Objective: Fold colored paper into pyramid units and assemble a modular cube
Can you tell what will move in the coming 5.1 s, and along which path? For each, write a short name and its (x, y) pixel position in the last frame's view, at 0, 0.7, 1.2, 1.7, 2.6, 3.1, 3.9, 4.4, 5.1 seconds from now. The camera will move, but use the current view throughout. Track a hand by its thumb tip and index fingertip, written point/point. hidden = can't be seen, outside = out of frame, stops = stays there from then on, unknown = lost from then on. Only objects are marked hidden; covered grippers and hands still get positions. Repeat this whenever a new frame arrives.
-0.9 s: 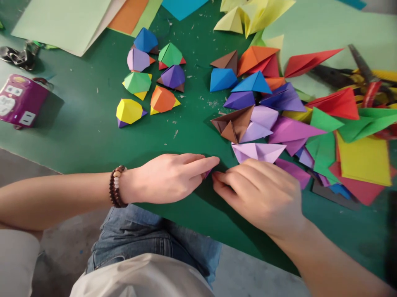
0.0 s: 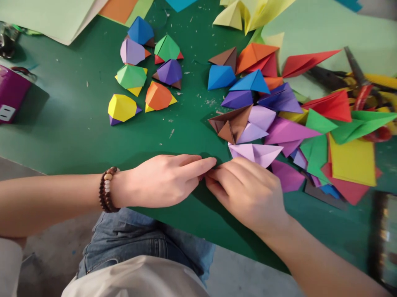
magenta and blue origami unit: (201, 177) (204, 171) (201, 165) (298, 161) (306, 180) (295, 179) (295, 147) (250, 158) (241, 163)
left hand: (196, 181)/(208, 177) (191, 179)/(197, 178) (188, 174)/(200, 173) unknown
right hand: (209, 173)/(215, 184) (207, 175)/(213, 187) (220, 176)/(217, 171) (336, 177)/(273, 175) unknown

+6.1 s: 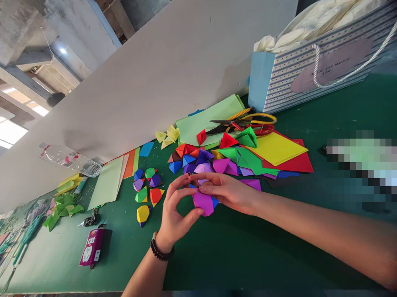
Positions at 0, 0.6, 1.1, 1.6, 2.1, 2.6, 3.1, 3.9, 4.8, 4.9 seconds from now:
magenta and blue origami unit: (204, 201) (193, 189) (197, 194) (196, 197) (200, 205) (191, 196) (192, 191) (194, 193) stops
left hand: (203, 210)/(197, 192) (193, 196)/(189, 185) (192, 196)/(198, 189) (190, 197)/(196, 193) (193, 198)/(200, 197) (183, 190)/(188, 192) (191, 197)/(180, 175) (202, 202)/(191, 182) (190, 192)/(191, 177) (189, 191)/(192, 177)
right hand: (197, 188)/(189, 179) (195, 192)/(195, 194) (194, 194)/(204, 200) (193, 195)/(196, 186) (195, 194)/(196, 196) (195, 190)/(194, 183) (198, 195)/(198, 187) (195, 190)/(194, 191) (197, 189)/(191, 186) (197, 188)/(192, 186)

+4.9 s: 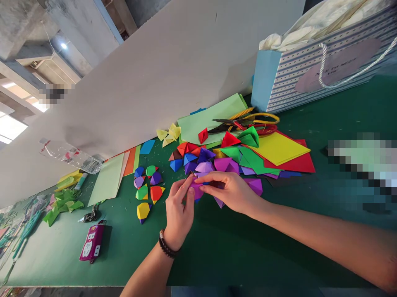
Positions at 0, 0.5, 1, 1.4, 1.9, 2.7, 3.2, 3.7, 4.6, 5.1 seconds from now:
magenta and blue origami unit: (197, 190) (191, 186) (193, 191) (193, 192) (189, 193) (199, 195) (201, 197) (196, 196) (166, 214) (168, 213)
left hand: (191, 189)/(194, 175) (186, 188)/(189, 176) (201, 206)/(191, 195) (181, 187)/(185, 197) (188, 192)/(183, 205) (195, 200)/(190, 209) (195, 198)/(194, 210) (188, 196)/(182, 207) (123, 197)/(130, 209) (122, 207)/(131, 197)
right hand: (199, 186)/(193, 183) (206, 190)/(195, 189) (203, 203)/(197, 200) (203, 199)/(200, 200) (202, 204)/(194, 196) (205, 189)/(208, 197) (205, 190)/(209, 199) (201, 205)/(202, 205) (159, 211)/(173, 213) (168, 203)/(168, 195)

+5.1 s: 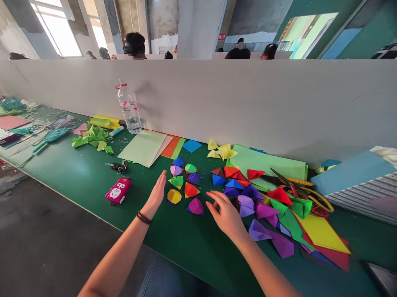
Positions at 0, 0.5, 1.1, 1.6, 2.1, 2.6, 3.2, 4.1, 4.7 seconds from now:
magenta and blue origami unit: (195, 206) (195, 206) (195, 206) (196, 206) (201, 207) (235, 189) (238, 188) (251, 189) (240, 190)
yellow and purple origami unit: (174, 196) (174, 196) (174, 196) (184, 198) (184, 201) (211, 185) (217, 184) (221, 193) (219, 186)
right hand: (206, 200)/(204, 193) (185, 185)/(185, 173) (199, 177)/(199, 167) (200, 208)/(196, 196) (205, 210)/(200, 200) (233, 192)/(233, 183) (237, 192)/(243, 182) (247, 191)/(255, 183) (241, 192)/(244, 182)

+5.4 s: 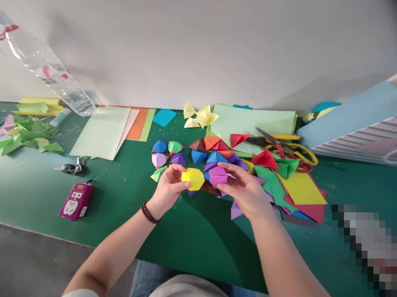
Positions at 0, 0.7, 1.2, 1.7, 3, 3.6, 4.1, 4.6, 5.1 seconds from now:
magenta and blue origami unit: (216, 176) (217, 183) (216, 184) (216, 185) (213, 184) (210, 185) (206, 187) stops
yellow and purple origami unit: (193, 179) (197, 186) (198, 188) (198, 187) (194, 188) (194, 189) (190, 188) (190, 186) (194, 190)
left hand: (192, 185)/(183, 172) (194, 194)/(189, 179) (194, 196)/(191, 180) (194, 195)/(192, 180) (203, 203)/(199, 175) (203, 196)/(202, 179) (201, 187)/(200, 180) (201, 187)/(201, 177) (196, 185)/(205, 177)
right hand: (216, 183)/(218, 166) (218, 192)/(215, 177) (215, 194)/(213, 178) (214, 192)/(211, 178) (207, 192)/(208, 180) (207, 189)/(205, 173) (206, 186)/(204, 176) stops

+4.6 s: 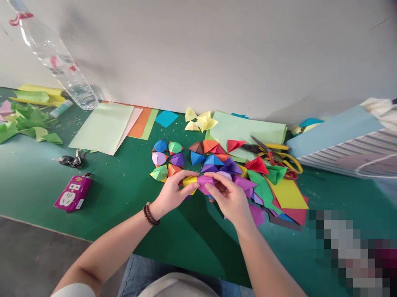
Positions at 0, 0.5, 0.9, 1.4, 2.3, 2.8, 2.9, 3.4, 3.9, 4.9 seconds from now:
magenta and blue origami unit: (205, 184) (206, 185) (206, 185) (211, 188) (206, 186) (167, 197) (152, 200) (151, 177) (176, 157) (190, 174)
yellow and purple origami unit: (190, 183) (194, 187) (191, 186) (193, 193) (188, 187) (163, 217) (150, 220) (151, 196) (177, 175) (187, 189)
orange and yellow origami unit: (174, 170) (174, 170) (174, 170) (174, 170) (174, 170) (174, 170) (174, 170) (175, 177) (191, 191) (213, 179)
left hand: (201, 184)/(200, 176) (196, 182)/(204, 176) (200, 187)/(205, 176) (202, 203)/(204, 187) (197, 187)/(204, 176) (158, 197)/(172, 197) (144, 200)/(157, 199) (142, 178)/(157, 176) (168, 156)/(178, 152) (191, 182)/(189, 166)
right hand: (205, 184)/(203, 176) (207, 183)/(204, 177) (206, 183)/(203, 177) (210, 198)/(209, 183) (213, 196)/(212, 167) (200, 181)/(195, 176) (190, 182)/(183, 176) (178, 183)/(174, 174) (191, 192)/(188, 184) (213, 184)/(215, 173)

